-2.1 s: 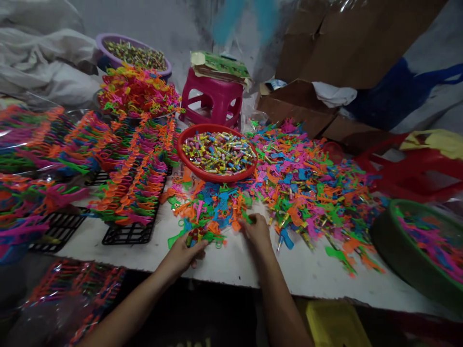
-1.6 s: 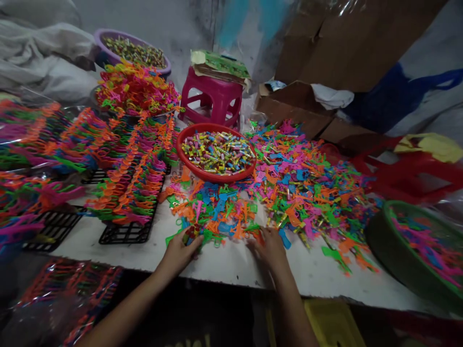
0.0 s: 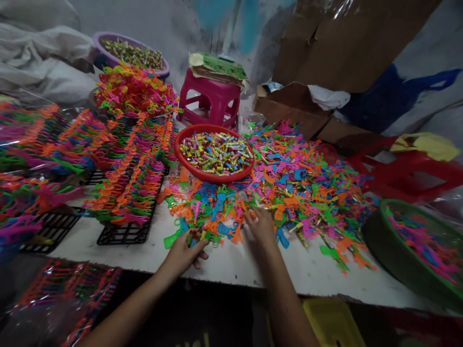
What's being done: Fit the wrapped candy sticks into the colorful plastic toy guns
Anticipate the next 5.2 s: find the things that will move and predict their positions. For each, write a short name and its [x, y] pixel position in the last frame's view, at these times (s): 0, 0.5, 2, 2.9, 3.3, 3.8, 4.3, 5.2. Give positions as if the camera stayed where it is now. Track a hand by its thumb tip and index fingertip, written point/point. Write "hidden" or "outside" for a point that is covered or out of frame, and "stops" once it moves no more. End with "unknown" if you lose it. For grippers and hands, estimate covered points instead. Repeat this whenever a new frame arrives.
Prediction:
green plastic toy gun: hidden hidden [238, 230] [258, 215] hidden hidden hidden hidden
orange plastic toy gun: hidden hidden hidden hidden hidden [241, 229] [224, 228] hidden
left hand: [209, 238]/[202, 235] [209, 231]/[203, 230] [212, 238]/[211, 231] [211, 239]/[212, 231] [208, 237]/[204, 232] [210, 234]/[208, 227] [214, 237]/[212, 229] [207, 236]/[204, 229]
right hand: [252, 212]/[254, 207] [261, 218]/[255, 217] [234, 224]/[232, 227] [260, 212]/[257, 218] [244, 212]/[239, 205] [251, 218]/[250, 223] [224, 233]/[224, 241] [235, 220]/[233, 208]

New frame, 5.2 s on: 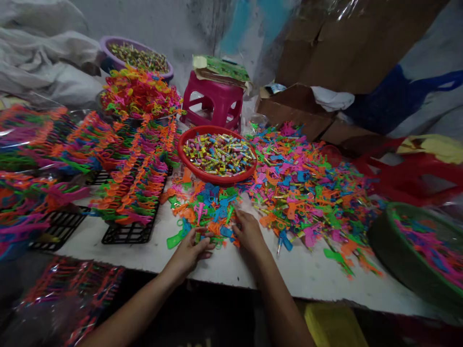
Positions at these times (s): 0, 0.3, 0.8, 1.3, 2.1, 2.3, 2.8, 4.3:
bunch of wrapped candy sticks: [198, 238] [194, 236] [200, 236] [203, 242] [209, 241] [203, 238] hidden hidden
orange plastic toy gun: hidden [257, 215] [223, 229] [225, 234] hidden hidden hidden hidden
blue plastic toy gun: [227, 231] [227, 231] [227, 231] [227, 231] [232, 238] [226, 236] [213, 255] hidden
orange plastic toy gun: hidden [245, 250] [245, 250] [245, 250] [224, 250] [219, 255] [201, 259] [341, 201]
left hand: [211, 237]/[207, 230] [207, 235]/[207, 228] [211, 234]/[214, 230] [216, 241]/[218, 241] [220, 241]/[222, 236] [216, 238]/[218, 234] [209, 233]/[211, 238] [197, 240]/[201, 227]
right hand: [238, 221]/[236, 209] [252, 217]/[249, 217] [222, 234]/[220, 244] [226, 235]/[224, 244] [227, 250]/[231, 250] [220, 246]/[224, 251] [221, 253]/[216, 249] [311, 194]/[317, 196]

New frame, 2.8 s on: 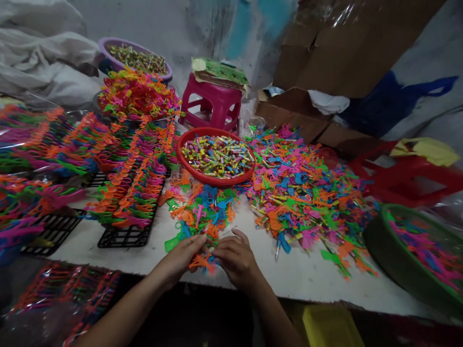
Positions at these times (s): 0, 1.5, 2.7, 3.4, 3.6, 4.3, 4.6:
orange plastic toy gun: [201, 262] [338, 203] hidden hidden hidden hidden hidden
bunch of wrapped candy sticks: hidden hidden hidden [235, 141] [222, 181] [202, 250] [208, 253]
left hand: [208, 235]/[210, 240] [196, 242]/[200, 228] [186, 229]/[190, 217] [184, 227]/[190, 220] [184, 228]/[190, 217] [216, 259]/[218, 247] [213, 263]/[216, 249]
right hand: [220, 255]/[215, 251] [309, 196]/[315, 198] [205, 157]/[208, 145] [229, 138]/[228, 142] [220, 172]/[219, 175] [199, 230]/[198, 244] [203, 229]/[197, 230]

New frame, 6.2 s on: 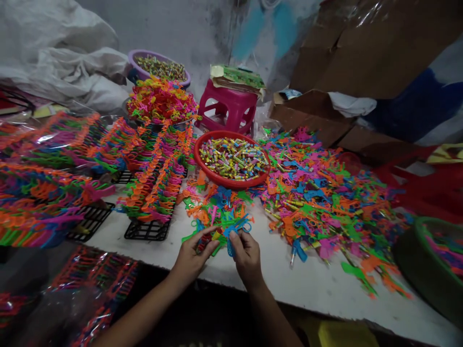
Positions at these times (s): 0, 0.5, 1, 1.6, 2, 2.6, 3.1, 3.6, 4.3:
bunch of wrapped candy sticks: [204, 244] [208, 248] [211, 247] [200, 237] [207, 230] [205, 235] [207, 239] [214, 243] [207, 238]
blue plastic toy gun: [235, 231] [236, 234] [259, 220] hidden hidden hidden hidden hidden hidden
green plastic toy gun: hidden hidden hidden [258, 195] [235, 225] [231, 227] [232, 234] [267, 220] hidden
left hand: [218, 241]/[219, 229] [220, 248]/[224, 236] [224, 244]/[224, 232] [216, 235]/[212, 237] [221, 228]/[215, 229] [220, 232]/[213, 235] [221, 240]/[221, 231] [226, 239]/[226, 232] [217, 235]/[217, 228]
right hand: [231, 233]/[233, 246] [233, 238]/[234, 250] [266, 222]/[265, 233] [261, 200]/[266, 196] [242, 235]/[245, 226] [224, 239]/[223, 231] [230, 234]/[228, 244] [270, 219]/[269, 231] [259, 214]/[262, 222]

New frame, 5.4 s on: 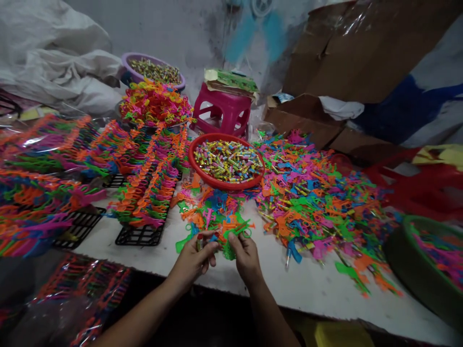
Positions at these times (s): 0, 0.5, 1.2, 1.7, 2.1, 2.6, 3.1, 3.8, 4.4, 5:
bunch of wrapped candy sticks: [203, 243] [213, 251] [204, 244] [201, 242] [213, 242] [212, 242] [214, 243] hidden hidden hidden
orange plastic toy gun: hidden hidden hidden [237, 228] [230, 237] [244, 232] [232, 241] hidden hidden hidden
left hand: [219, 240]/[218, 232] [224, 253]/[224, 263] [215, 241]/[215, 236] [213, 239]/[214, 235] [221, 241]/[225, 234] [218, 243]/[223, 237] [216, 238]/[217, 259] [207, 249]/[205, 225] [207, 239]/[204, 221] [203, 237]/[205, 224]
right hand: [232, 233]/[227, 240] [228, 241]/[227, 251] [236, 218]/[237, 223] [240, 222]/[248, 220] [234, 231]/[240, 227] [243, 227]/[239, 229] [229, 235]/[232, 241] [312, 186]/[319, 185] [230, 166]/[234, 155] [240, 160]/[240, 153]

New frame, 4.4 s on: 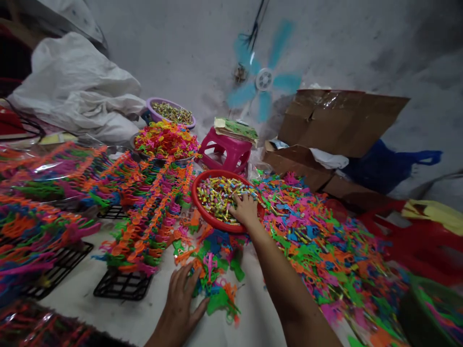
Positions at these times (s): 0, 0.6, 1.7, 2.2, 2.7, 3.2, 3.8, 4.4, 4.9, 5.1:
bunch of wrapped candy sticks: hidden [244, 198] [216, 285] [199, 327] [198, 315] [191, 293] [189, 297] [182, 289] [191, 299] [199, 303]
green plastic toy gun: hidden hidden hidden hidden hidden [220, 289] [218, 291] [302, 254] hidden hidden
left hand: [201, 294]/[201, 269] [198, 291]/[201, 273] [211, 296]/[217, 288] [203, 301]/[213, 311] [207, 329]/[212, 309] [208, 293]/[207, 283] [206, 298]/[207, 288] [200, 288]/[198, 279] [206, 298]/[205, 293] [211, 302]/[211, 296]
right hand: [231, 205]/[235, 194] [241, 200]/[241, 193] [225, 284]/[224, 264] [210, 317]/[203, 310] [223, 269]/[215, 257] [224, 285]/[221, 298] [217, 301]/[214, 317] [283, 259]/[282, 258] [239, 268]/[240, 273] [234, 268]/[239, 273]

